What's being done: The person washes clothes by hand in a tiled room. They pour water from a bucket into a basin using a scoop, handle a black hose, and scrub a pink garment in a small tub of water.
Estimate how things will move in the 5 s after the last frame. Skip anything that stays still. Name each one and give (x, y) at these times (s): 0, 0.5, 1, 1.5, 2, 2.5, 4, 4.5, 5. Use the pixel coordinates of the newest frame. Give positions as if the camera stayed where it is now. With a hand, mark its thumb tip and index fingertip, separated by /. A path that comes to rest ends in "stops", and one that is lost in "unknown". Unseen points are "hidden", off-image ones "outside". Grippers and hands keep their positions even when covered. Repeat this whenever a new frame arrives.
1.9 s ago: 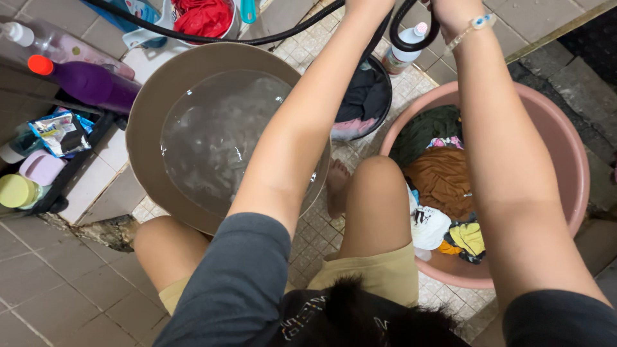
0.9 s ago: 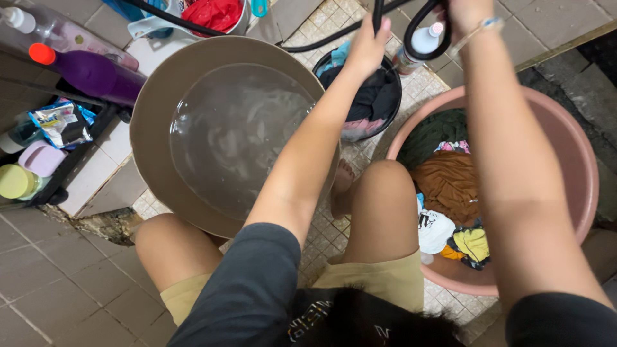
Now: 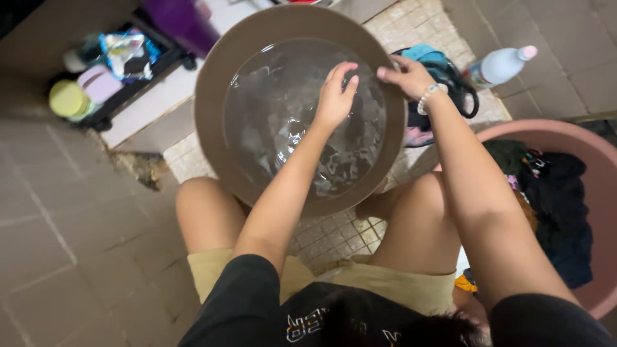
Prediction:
teal plastic water scoop: outside outside outside outside outside (308, 30) (113, 168) (64, 165) (267, 84)
left hand: (354, 79)/(353, 66) (229, 150)/(214, 121) (246, 143)/(230, 119) (295, 61)/(280, 34) (301, 51)/(287, 26) (294, 102)/(279, 83) (179, 159)/(163, 152) (177, 155)/(163, 147) (252, 117)/(244, 100)
right hand: (389, 74)/(393, 66) (387, 81)/(385, 64) (345, 50)/(339, 29) outside outside (350, 112)/(354, 97) (216, 165)/(221, 166) (195, 165)/(195, 144) (318, 121)/(324, 117)

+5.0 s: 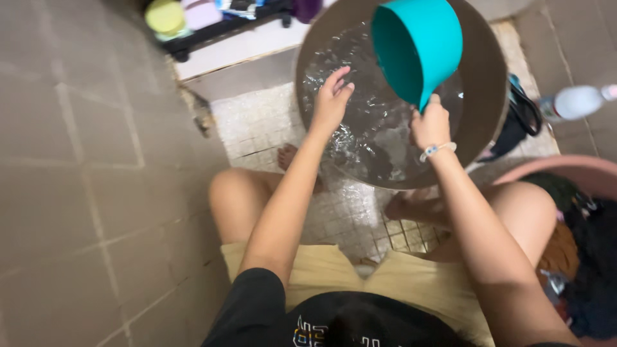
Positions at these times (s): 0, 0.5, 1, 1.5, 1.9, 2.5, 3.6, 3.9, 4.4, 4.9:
teal plastic water scoop: (416, 48) (447, 85) (399, 102) (339, 96) (304, 67) (282, 67) (413, 92) (391, 97) (356, 74) (288, 66)
left hand: (350, 86)/(346, 69) (385, 107)/(382, 92) (376, 106)/(373, 93) (300, 95)/(288, 79) (262, 103)/(249, 95) (265, 100)/(254, 93) (374, 106)/(369, 96) (371, 102)/(366, 93) (325, 82)/(321, 64) (254, 104)/(239, 90)
right hand: (414, 107)/(421, 106) (437, 128)/(448, 129) (403, 136)/(405, 139) (358, 139)/(366, 148) (328, 121)/(332, 128) (310, 114)/(322, 109) (413, 132)/(422, 128) (394, 131)/(393, 134) (369, 121)/(373, 126) (308, 116)/(311, 110)

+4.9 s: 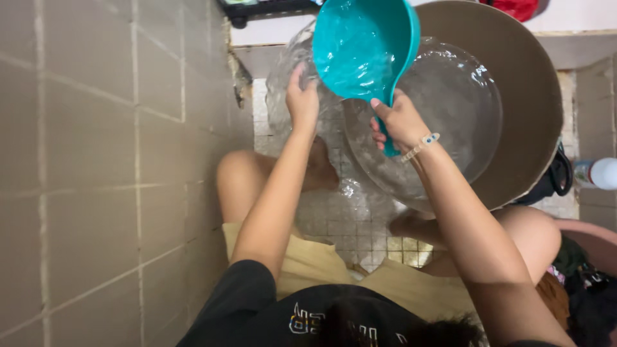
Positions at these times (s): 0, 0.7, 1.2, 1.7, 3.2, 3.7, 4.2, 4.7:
teal plastic water scoop: (365, 48) (317, 24) (479, 73) (439, 107) (330, 45) (319, 41) (430, 53) (418, 129)
left hand: (314, 81)/(302, 63) (318, 85)/(304, 71) (413, 92)/(408, 69) (419, 113)/(421, 84) (286, 85)/(290, 89) (297, 84)/(300, 85) (351, 64)/(355, 81) (395, 95)/(399, 80)
right hand: (371, 103)/(374, 98) (355, 106)/(368, 90) (470, 139)/(488, 131) (431, 148)/(458, 143) (341, 99)/(361, 87) (343, 104)/(361, 85) (433, 120)/(451, 104) (418, 166)/(425, 163)

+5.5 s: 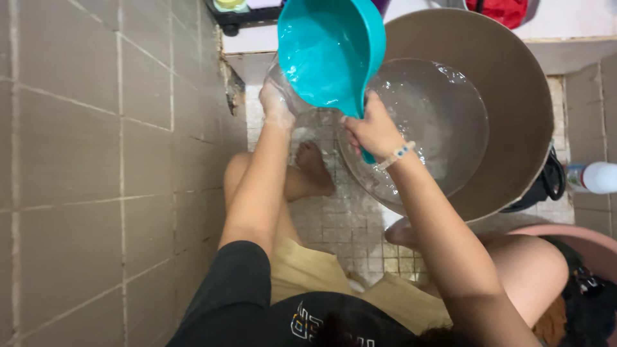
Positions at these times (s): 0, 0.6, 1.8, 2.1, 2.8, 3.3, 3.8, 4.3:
teal plastic water scoop: (331, 54) (351, 50) (427, 119) (403, 136) (405, 107) (371, 67) (324, 54) (297, 70)
left hand: (270, 76)/(282, 70) (303, 70)/(308, 67) (376, 123)/(367, 111) (369, 122)/(361, 114) (370, 98)/(368, 81) (316, 74)/(316, 59) (290, 96)/(291, 95) (273, 107)/(271, 109)
right hand: (341, 120)/(351, 101) (358, 117)/(372, 99) (440, 160)/(452, 149) (403, 166)/(403, 166) (418, 145)/(420, 156) (396, 117)/(401, 123) (340, 110)/(367, 89) (323, 119)/(340, 98)

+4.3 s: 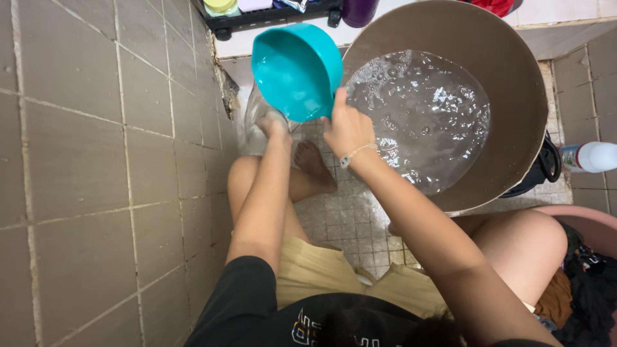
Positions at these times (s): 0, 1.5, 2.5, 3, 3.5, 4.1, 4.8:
teal plastic water scoop: (297, 72) (434, 104) (388, 114) (366, 78) (329, 72) (358, 74) (419, 108)
left hand: (271, 109)/(269, 111) (392, 116)/(381, 93) (365, 103)/(356, 94) (324, 82)/(319, 68) (309, 97)/(305, 75) (318, 89)/(303, 77) (386, 118)/(382, 112)
right hand: (325, 119)/(341, 97) (454, 141)/(468, 109) (410, 149)/(430, 130) (403, 121)/(422, 87) (369, 120)/(361, 61) (391, 139)/(407, 89) (442, 147)/(472, 106)

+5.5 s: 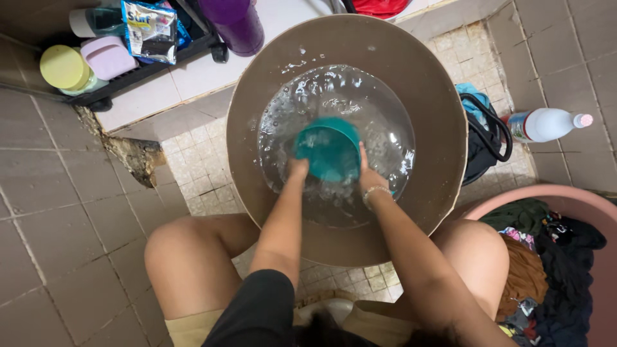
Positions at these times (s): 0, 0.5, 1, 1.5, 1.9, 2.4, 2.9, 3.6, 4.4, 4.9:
teal plastic water scoop: (328, 150) (321, 159) (284, 134) (223, 125) (157, 161) (309, 117) (379, 112) (336, 149) (251, 138) (176, 171)
left hand: (307, 158)/(296, 149) (294, 158)/(282, 158) (244, 142)/(231, 141) (206, 145)/(186, 132) (196, 147)/(175, 143) (279, 135)/(259, 115) (312, 143)/(295, 126) (299, 144)/(290, 139) (217, 136)/(204, 123) (199, 151)/(190, 144)
right hand: (368, 181)/(367, 143) (354, 193)/(356, 160) (325, 197)/(318, 142) (278, 187)/(259, 121) (258, 187)/(204, 164) (347, 171)/(368, 122) (408, 149)/(395, 115) (349, 185)/(369, 160) (296, 206)/(296, 141) (263, 212)/(213, 174)

